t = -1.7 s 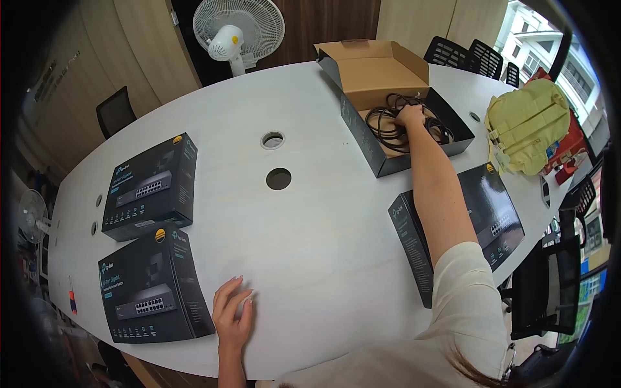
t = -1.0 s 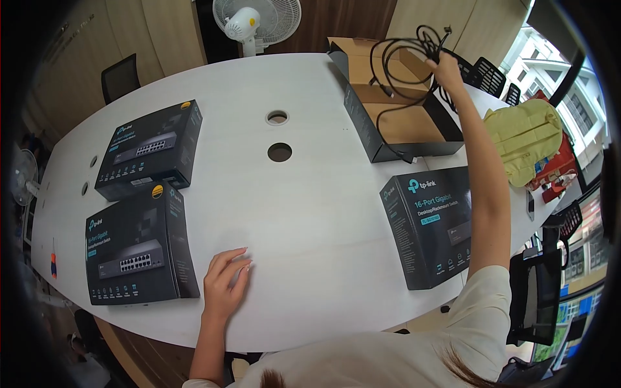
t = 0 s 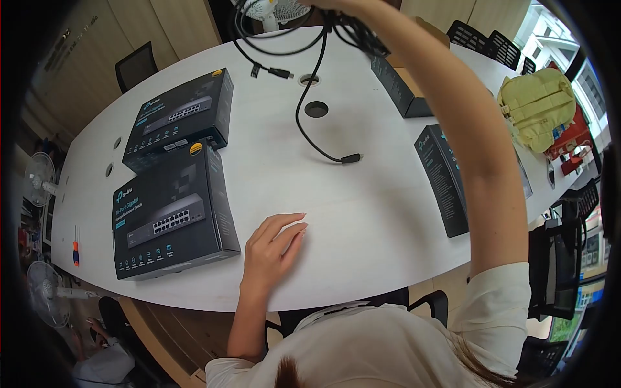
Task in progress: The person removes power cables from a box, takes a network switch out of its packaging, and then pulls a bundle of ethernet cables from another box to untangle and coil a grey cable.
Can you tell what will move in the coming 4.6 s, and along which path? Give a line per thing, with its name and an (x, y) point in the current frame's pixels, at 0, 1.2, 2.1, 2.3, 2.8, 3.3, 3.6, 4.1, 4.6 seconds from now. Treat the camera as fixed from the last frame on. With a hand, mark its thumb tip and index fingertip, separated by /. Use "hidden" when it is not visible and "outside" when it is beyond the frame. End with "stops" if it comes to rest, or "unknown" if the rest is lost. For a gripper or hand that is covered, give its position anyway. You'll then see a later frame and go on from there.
bundle of thin black cables: (310, 24) (306, 93) (396, 104) stops
TP-Link switch box: (448, 175) (448, 175) (448, 175) (448, 175) (511, 180) (512, 165) (513, 147) (507, 153) (502, 161)
left hand: (299, 233)/(302, 226) (318, 246)/(320, 231) (361, 172)/(352, 158) (444, 217)/(451, 184) (475, 221)/(493, 186) (478, 150)/(478, 123) (478, 162)/(476, 89) (463, 161)/(470, 99) (465, 174)/(474, 110)
right hand: (301, 3)/outside (293, 86)/(313, 77) (516, 228)/(509, 219) (519, 229)/(507, 219) (519, 227)/(506, 215) (522, 186)/(538, 152) (524, 173)/(537, 135) (526, 181)/(538, 143) (531, 190)/(539, 152)

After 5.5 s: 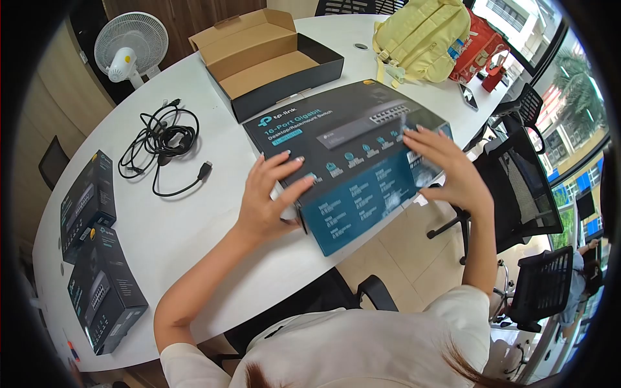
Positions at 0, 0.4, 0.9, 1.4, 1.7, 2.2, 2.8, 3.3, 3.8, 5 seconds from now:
TP-Link switch box: (347, 155) (353, 163) (354, 166) (358, 166) (363, 154) (340, 137) (323, 135) stops
thick black power cable: hidden hidden hidden hidden hidden (302, 151) (302, 151) (311, 149) (332, 129) (146, 247)
coiled black power cable: hidden hidden hidden hidden hidden (360, 120) (339, 111) (342, 117) (358, 87) (111, 207)
left hand: (304, 214)/(314, 182) (319, 235)/(346, 208) (327, 255)/(352, 205) (333, 255)/(358, 200) (335, 234)/(358, 173) (270, 35)/(243, 19) (217, 77)/(199, 84) (225, 297)/(215, 271) (200, 296)/(190, 279) (170, 304)/(135, 285)
right hand: (426, 190)/(408, 139) (426, 206)/(412, 164) (436, 209)/(419, 163) (448, 198)/(441, 135) (457, 162)/(467, 102) (438, 91)/(462, 64) (337, 137)/(350, 126) (322, 141)/(337, 125) (354, 98)/(371, 88) (136, 236)/(133, 217)

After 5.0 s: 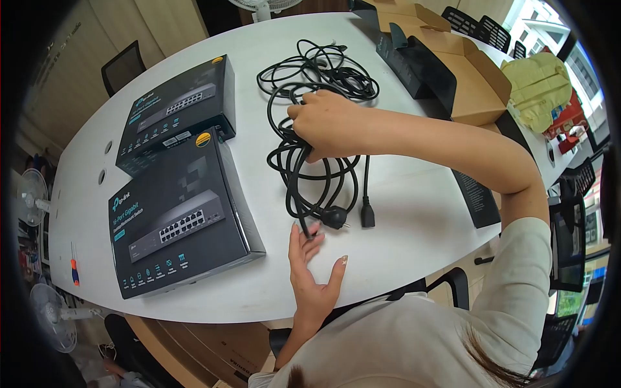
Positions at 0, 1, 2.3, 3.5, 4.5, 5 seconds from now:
thick black power cable: (315, 179) (303, 205) (262, 230) stops
coiled black power cable: (291, 112) (261, 101) (255, 103) stops
TP-Link switch box: (180, 215) (180, 215) (180, 215) (186, 265) (144, 285) (155, 298)
left hand: (341, 258)/(292, 225) (334, 266)/(334, 249) (164, 311)/(140, 312) (204, 332)/(182, 354) (161, 354)/(98, 332) (179, 354)/(109, 337)
right hand: (314, 161)/(316, 137) (234, 90)/(245, 73) (279, 246)/(251, 222) (258, 259)/(207, 264) (165, 284)/(117, 273) (191, 285)/(132, 285)

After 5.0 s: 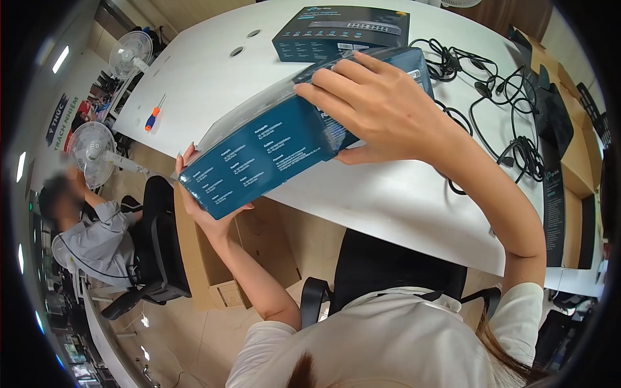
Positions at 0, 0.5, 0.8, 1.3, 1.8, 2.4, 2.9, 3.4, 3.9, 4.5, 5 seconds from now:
TP-Link switch box: (296, 131) (278, 140) (297, 136) (299, 116) (301, 103) (305, 96) (332, 86) stops
bundle of white ethernet cables: hidden hidden (294, 118) (294, 118) (294, 118) (294, 118) (297, 121) (299, 118) (297, 117) (292, 108) (270, 53)
small coiled white ethernet cable: hidden hidden hidden hidden hidden hidden hidden hidden (236, 98) (228, 100) (162, 77)
left hand: (262, 207)/(181, 153) (264, 197)/(199, 146) (267, 205)/(197, 166) unknown
right hand: (348, 139)/(307, 91) (342, 135)/(310, 75) (300, 66)/(313, 50) unknown

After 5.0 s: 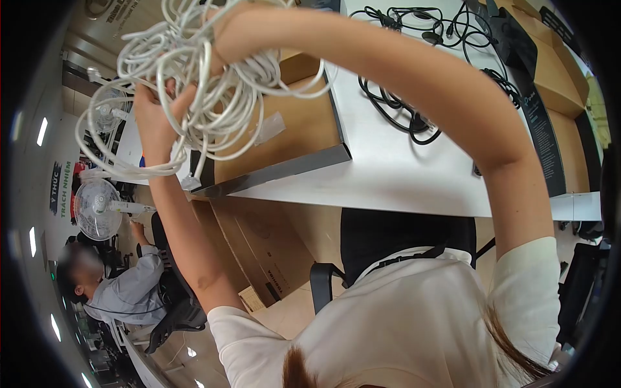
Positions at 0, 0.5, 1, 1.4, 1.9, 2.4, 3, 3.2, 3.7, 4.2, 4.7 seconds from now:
bundle of white ethernet cables: (199, 82) (404, 40) (426, 56) (432, 60) (436, 57) (431, 39) (446, 41) (444, 33) (430, 23) (433, 35) (448, 47)
small coiled white ethernet cable: (126, 131) (246, 55) (342, 29) (350, 62) (358, 63) (384, 188) stops
left hand: (192, 82)/(171, 66) (409, 3)/outside (427, 40)/(404, 21) (420, 20)/(394, 20) (404, 58)/(408, 16) (406, 42)/(405, 28) (439, 36)/(440, 41) (423, 23)/(425, 29) (399, 9)/(410, 17) (403, 32)/(413, 42) (391, 114)/(381, 79)
right hand: (217, 79)/(214, 51) (446, 10)/outside (481, 28)/(471, 15) (483, 21)/(474, 3) (476, 80)/(466, 67) (464, 17)/(454, 19) (477, 29)/(463, 19) (473, 22)/(462, 16) (466, 52)/(454, 10) (499, 45)/(487, 27) (502, 56)/(494, 48)

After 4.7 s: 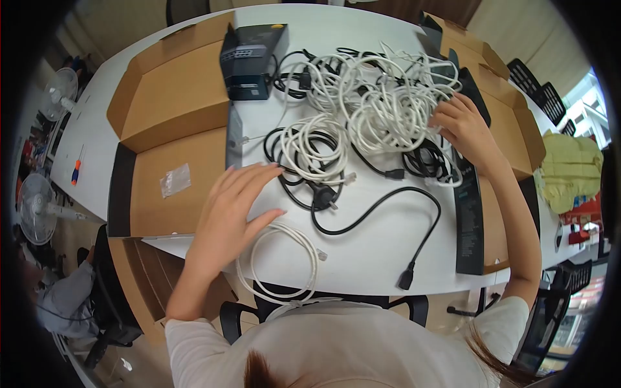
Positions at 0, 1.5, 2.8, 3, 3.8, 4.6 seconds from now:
TP-Link switch box: (175, 141) (114, 139) (114, 124) stops
TP-Link switch box: (254, 60) (223, 62) (224, 42) (222, 36) (222, 36) (219, 51)
bundle of white ethernet cables: (383, 109) (350, 106) stops
left hand: (278, 209)/(275, 169) (136, 168)/(133, 158) (202, 69)/(164, 51) (200, 62)/(171, 32) (194, 60)/(155, 48) (198, 65)/(192, 67)
right hand: (443, 133)/(436, 124) (265, 75)/(253, 47) (286, 50)/(257, 13) (290, 40)/(262, 8) (251, 42)/(221, 14) (243, 47)/(228, 24)

